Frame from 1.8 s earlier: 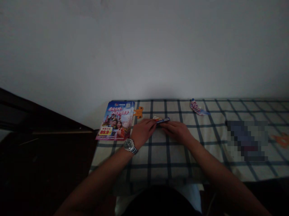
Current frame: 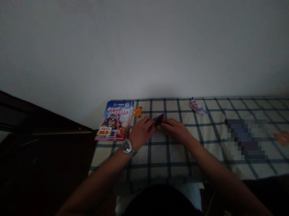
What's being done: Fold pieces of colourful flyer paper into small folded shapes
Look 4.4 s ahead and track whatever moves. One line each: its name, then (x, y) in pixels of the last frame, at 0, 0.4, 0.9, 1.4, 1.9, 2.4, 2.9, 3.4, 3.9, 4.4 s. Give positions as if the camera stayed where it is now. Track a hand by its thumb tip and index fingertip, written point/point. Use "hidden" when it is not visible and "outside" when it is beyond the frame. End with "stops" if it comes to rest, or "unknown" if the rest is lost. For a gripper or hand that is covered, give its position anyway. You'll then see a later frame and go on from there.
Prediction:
small folded piece of colourful flyer paper: (158, 121) (158, 122) (158, 123) (158, 124) stops
right hand: (163, 129)/(160, 128) (164, 129)/(161, 128) (163, 129)/(158, 125) (162, 129)/(160, 128) (163, 130)/(161, 128) (164, 129)/(161, 128) (165, 128)/(160, 127) (164, 129)/(160, 127) (165, 127)/(162, 120) (166, 126)/(161, 120)

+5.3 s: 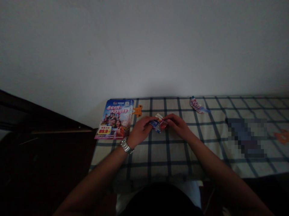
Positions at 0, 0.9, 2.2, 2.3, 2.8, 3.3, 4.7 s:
small folded piece of colourful flyer paper: (158, 124) (157, 130) (158, 130) (159, 131) (159, 131) (159, 132) (159, 133)
left hand: (151, 124)/(158, 119) (154, 121)/(153, 124) (155, 121)/(153, 125) (156, 123)/(155, 126) (156, 123)/(154, 127) (157, 124)/(157, 126) (159, 125)/(157, 127)
right hand: (167, 121)/(164, 120) (163, 129)/(161, 125) (162, 125)/(163, 129) (162, 126)/(163, 129) (163, 124)/(163, 128) (164, 124)/(162, 128) (165, 122)/(164, 125)

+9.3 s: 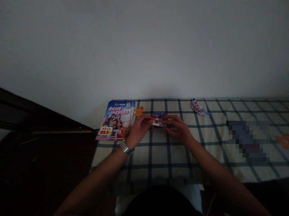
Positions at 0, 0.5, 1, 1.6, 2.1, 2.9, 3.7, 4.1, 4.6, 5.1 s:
small folded piece of colourful flyer paper: (158, 119) (160, 121) (160, 124) (159, 127) stops
left hand: (154, 121)/(153, 121) (155, 123)/(153, 122) (156, 126)/(154, 124) (155, 126)/(154, 120) (159, 130)/(159, 123) (157, 127)/(157, 121) (157, 127)/(158, 121) (157, 127)/(158, 121) (158, 128)/(159, 122) (156, 126)/(159, 125)
right hand: (165, 128)/(162, 123) (168, 122)/(170, 118) (167, 124)/(166, 118) (167, 125)/(164, 120) (165, 125)/(164, 120) (163, 127)/(161, 120) (164, 126)/(159, 122) (164, 127)/(159, 123) (163, 127)/(160, 125) (165, 126)/(163, 122)

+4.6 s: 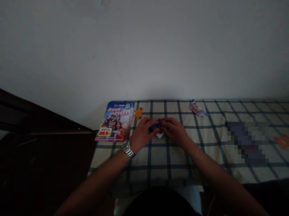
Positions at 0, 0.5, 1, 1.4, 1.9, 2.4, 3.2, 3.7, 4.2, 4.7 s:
right hand: (163, 128)/(160, 126) (164, 126)/(162, 123) (162, 127)/(163, 127) (162, 127)/(163, 128) (162, 127)/(163, 129) (165, 125)/(165, 126) (166, 125)/(166, 122) stops

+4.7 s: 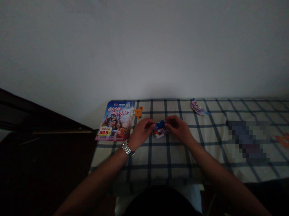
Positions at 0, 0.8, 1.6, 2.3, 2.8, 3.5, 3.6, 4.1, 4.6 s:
small folded piece of colourful flyer paper: (160, 128) (161, 123) (158, 121) (158, 122) (157, 123) (159, 134) (160, 134) (160, 130) (159, 129)
left hand: (155, 125)/(155, 125) (154, 125)/(155, 123) (154, 127)/(156, 124) (155, 129)/(159, 121) (155, 128)/(158, 123) (160, 133)/(161, 127) (160, 133)/(161, 128) (158, 128)/(158, 126) (156, 127)/(156, 126)
right hand: (165, 125)/(166, 120) (167, 125)/(167, 124) (164, 128)/(160, 126) (163, 129)/(160, 127) (164, 129)/(160, 126) (165, 127)/(162, 127) (165, 126)/(162, 126) (161, 129)/(160, 123) (161, 128)/(159, 122)

